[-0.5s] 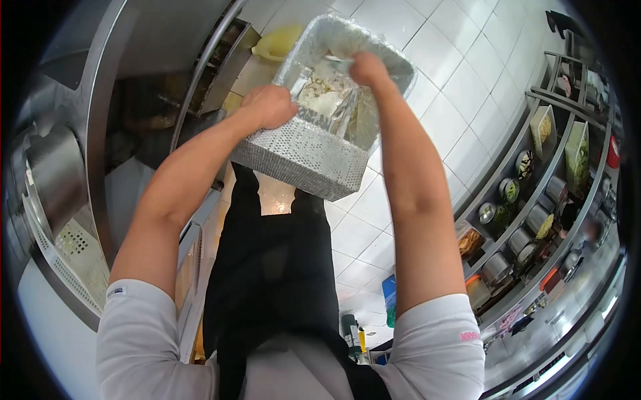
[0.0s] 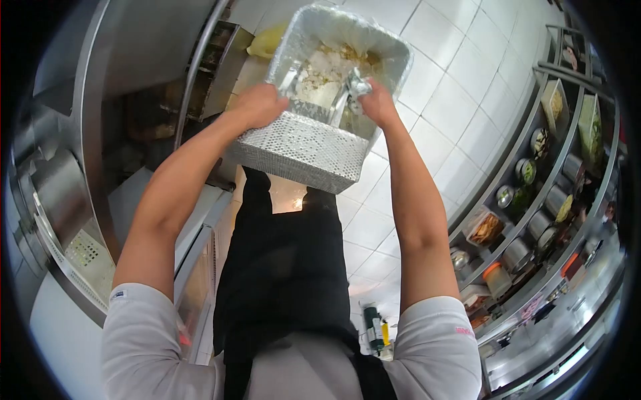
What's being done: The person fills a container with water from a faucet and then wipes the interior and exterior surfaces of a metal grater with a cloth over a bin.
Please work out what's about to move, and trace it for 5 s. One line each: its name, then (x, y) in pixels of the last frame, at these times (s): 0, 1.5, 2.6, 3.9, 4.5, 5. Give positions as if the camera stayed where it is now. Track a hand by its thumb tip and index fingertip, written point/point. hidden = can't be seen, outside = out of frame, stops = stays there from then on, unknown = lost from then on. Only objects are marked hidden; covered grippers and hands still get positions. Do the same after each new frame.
perforated metal basket (grater): (301, 146) (301, 146) (291, 99) (283, 115) (272, 113) (277, 111)
crumpled white-green cloth: (359, 87) (362, 128) (352, 170) (360, 110) (341, 142) (336, 138)
left hand: (285, 100)/(269, 104) (295, 107)/(284, 98) (292, 68)/(292, 94) (286, 81)/(297, 102) (274, 83)/(288, 101) (273, 80)/(289, 95)
right hand: (360, 100)/(360, 89) (362, 136)/(358, 124) (348, 184)/(359, 164) (359, 127)/(363, 105) (348, 154)/(337, 140) (341, 150)/(333, 129)

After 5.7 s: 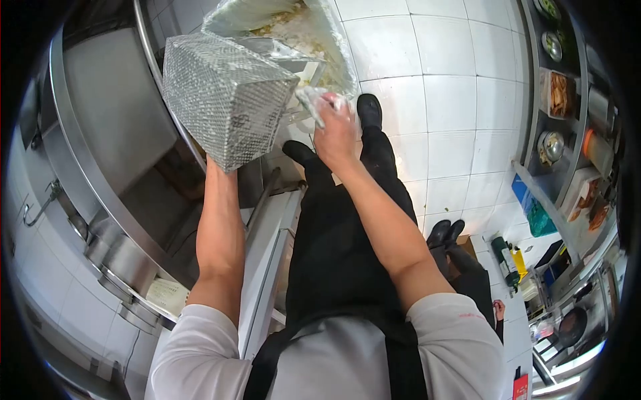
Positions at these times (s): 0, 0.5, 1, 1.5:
perforated metal basket (grater): (226, 96) (237, 92) (238, 68) (242, 81)
crumpled white-green cloth: (317, 102) (303, 118) (337, 115) hidden
left hand: (214, 93)/(237, 87) (212, 92)/(233, 82) (203, 95)/(215, 77) (187, 93)/(217, 82)
right hand: (327, 119)/(317, 94) (312, 126)/(302, 107) (341, 118)/(336, 106) (327, 111)/(329, 95)

